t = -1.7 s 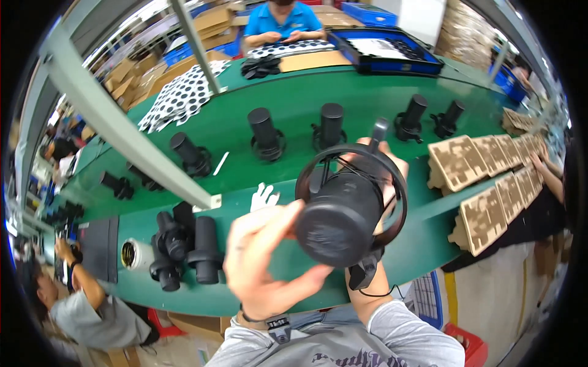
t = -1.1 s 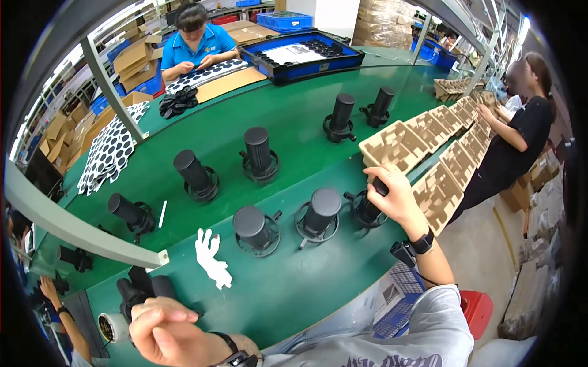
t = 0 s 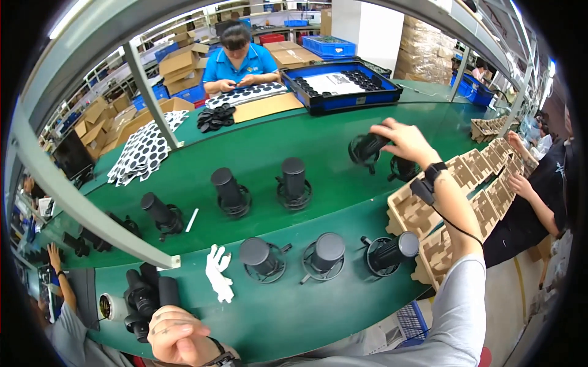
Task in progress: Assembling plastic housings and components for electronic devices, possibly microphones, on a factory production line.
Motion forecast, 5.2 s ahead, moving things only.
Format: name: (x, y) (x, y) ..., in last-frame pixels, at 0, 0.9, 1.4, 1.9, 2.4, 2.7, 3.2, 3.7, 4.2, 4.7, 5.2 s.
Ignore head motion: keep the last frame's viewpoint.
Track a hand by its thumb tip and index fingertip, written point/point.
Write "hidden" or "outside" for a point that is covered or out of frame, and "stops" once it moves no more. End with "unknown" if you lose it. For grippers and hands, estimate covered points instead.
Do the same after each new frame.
black microphone with ring mount: (368, 147) (228, 318) (245, 301) (253, 303) (261, 306) (254, 302) (247, 286) (241, 296) (264, 265) (271, 274) (313, 235)
black microphone with ring mount: (402, 167) outside outside outside outside outside (240, 364) outside (213, 362) (250, 354) (335, 289)
left hand: (179, 338)/(180, 324) (242, 363)/(176, 342) (242, 349)/(233, 355) (252, 354)/outside outside (261, 351)/(202, 331) (234, 345)/(186, 287) (270, 344)/(197, 296) (250, 276)/(234, 234) (260, 320)/(274, 331) (317, 263)/(307, 233)
right hand: (387, 149)/(374, 128) (294, 277)/(258, 221) (312, 257)/(266, 207) (320, 260)/(270, 207) (331, 256)/(280, 200) (316, 261)/(286, 199) (327, 240)/(287, 218) (280, 220)/(237, 227) (282, 297)/(285, 234) (329, 234)/(296, 189) (423, 206)/(410, 202)

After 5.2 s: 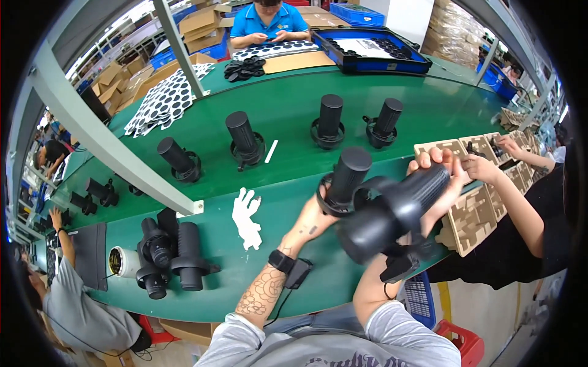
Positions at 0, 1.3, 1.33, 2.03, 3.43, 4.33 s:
black microphone with ring mount: (344, 183) (341, 200) stops
black microphone with ring mount: (393, 211) (356, 216) (354, 216) (356, 234) (380, 248) (428, 185)
left hand: (346, 212)/(337, 181) (344, 274)/(361, 275) (343, 275)/(360, 276) (357, 292)/(373, 291) (370, 336)/(380, 334) (258, 269)/(268, 264)
right hand: (454, 158)/(443, 152) (418, 150)/(394, 144) (414, 148)/(390, 144) (401, 152)/(383, 174) (391, 163)/(385, 190) (491, 208)/(476, 197)

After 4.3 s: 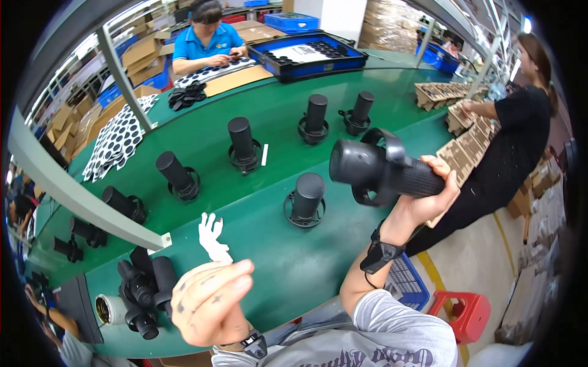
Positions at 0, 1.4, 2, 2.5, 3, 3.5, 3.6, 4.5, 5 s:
black microphone with ring mount: (360, 112) (367, 120) (358, 127) (352, 142) (359, 132) (330, 143) (333, 142) (321, 282) (320, 285)
black microphone with ring mount: (314, 119) (314, 119) (314, 119) (308, 137) (316, 131) (323, 130) (326, 130) (273, 223) (293, 223)
left hand: (234, 281)/(241, 274) (253, 277)/(253, 262) (262, 298)/(266, 287) (248, 327)/(252, 315) (245, 325)/(246, 316) (228, 344)/(235, 324) (228, 341)/(233, 323) (269, 282)/(185, 229) (295, 275)/(267, 269)
right hand: (453, 176)/(435, 169) (360, 103)/(369, 89) (349, 121)/(312, 90) (339, 136)/(309, 125) (346, 123)/(315, 103) (317, 133)/(320, 113) (319, 129)/(321, 112) (339, 198)/(310, 131) (350, 173)/(298, 130)

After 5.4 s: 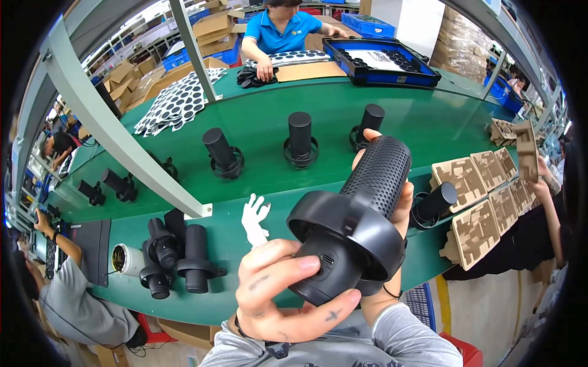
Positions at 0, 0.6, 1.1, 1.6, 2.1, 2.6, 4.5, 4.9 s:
black microphone with ring mount: hidden hidden hidden (351, 249) (372, 250) (391, 245) hidden hidden
black microphone with ring mount: (354, 225) (360, 240) (383, 252) (372, 274) (386, 278) (406, 271) (364, 232) (365, 237)
left hand: (334, 278)/(355, 304) (348, 303)/(361, 311) (344, 341)/(352, 336) (327, 330)/(328, 285) (347, 339)/(344, 303) (361, 340)/(361, 301) (337, 300)/(342, 272) (339, 296)/(368, 307)
right hand: (412, 185)/(366, 135) (410, 209)/(373, 143) (420, 231)/(416, 155) (415, 270)/(385, 209) (431, 274)/(395, 220) (443, 273)/(433, 209) (420, 216)/(390, 144) (423, 214)/(387, 146)

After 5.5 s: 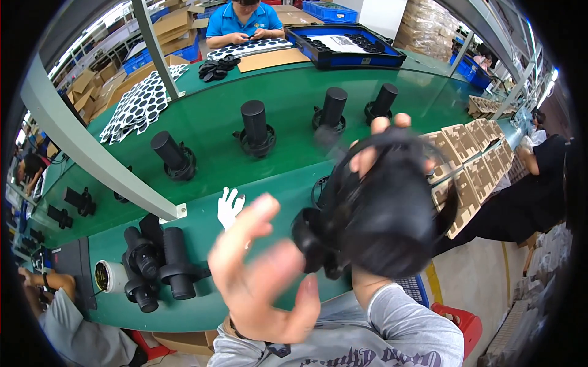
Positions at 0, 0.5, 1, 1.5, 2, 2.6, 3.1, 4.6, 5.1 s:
black microphone with ring mount: (317, 239) (357, 204) (365, 210) (362, 214) (357, 218) (351, 215) (333, 203) (354, 212) (351, 218)
black microphone with ring mount: (390, 202) (461, 132) (448, 112) (413, 94) (408, 93) (418, 105) (377, 88) (390, 91) (373, 100)
left hand: (323, 276)/(266, 219) (354, 257)/(319, 212) (361, 268)/(331, 228) (348, 271)/(376, 267) (349, 285)/(378, 287) (313, 242)/(336, 205) (328, 238)/(298, 194) (362, 271)/(312, 257) (351, 282)/(316, 250)
right hand: (431, 159)/(399, 117) (448, 163)/(424, 121) (436, 147)/(407, 124) (423, 135)/(392, 115) (416, 132)/(383, 111) (416, 131)/(384, 121) (406, 123)/(373, 117) (419, 126)/(381, 111) (416, 121)/(373, 108)

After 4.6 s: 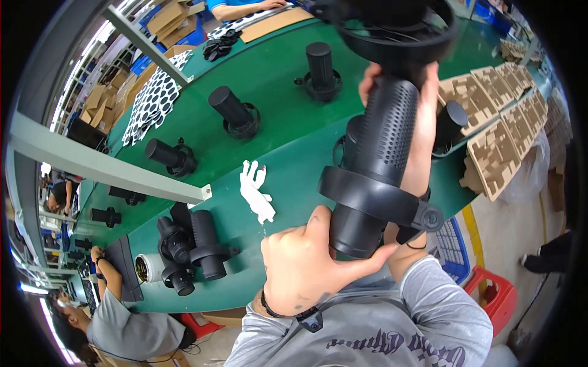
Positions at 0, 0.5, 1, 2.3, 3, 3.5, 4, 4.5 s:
black microphone with ring mount: (375, 174) (371, 182) (378, 186) (284, 207) (227, 210) (238, 206) stops
black microphone with ring mount: (393, 28) (373, 40) (393, 53) (357, 49) (302, 175) (300, 170) stops
black microphone with ring mount: (346, 52) (346, 52) (346, 52) (346, 52) (346, 52) (346, 52) outside (450, 57)
left hand: (383, 246)/(326, 231) (374, 256)/(332, 223) (390, 255)/(339, 240) (293, 262)/(265, 259) (233, 233)/(215, 238) (293, 275)/(286, 263) (288, 280)/(285, 273) (288, 286)/(286, 280)
right hand: (439, 65)/(387, 52) (433, 59)/(373, 49) (446, 60)/(405, 36) (442, 61)/(401, 50) (293, 181)/(278, 145) (376, 7)/outside (379, 167)/(382, 173) (446, 32)/(449, 19)

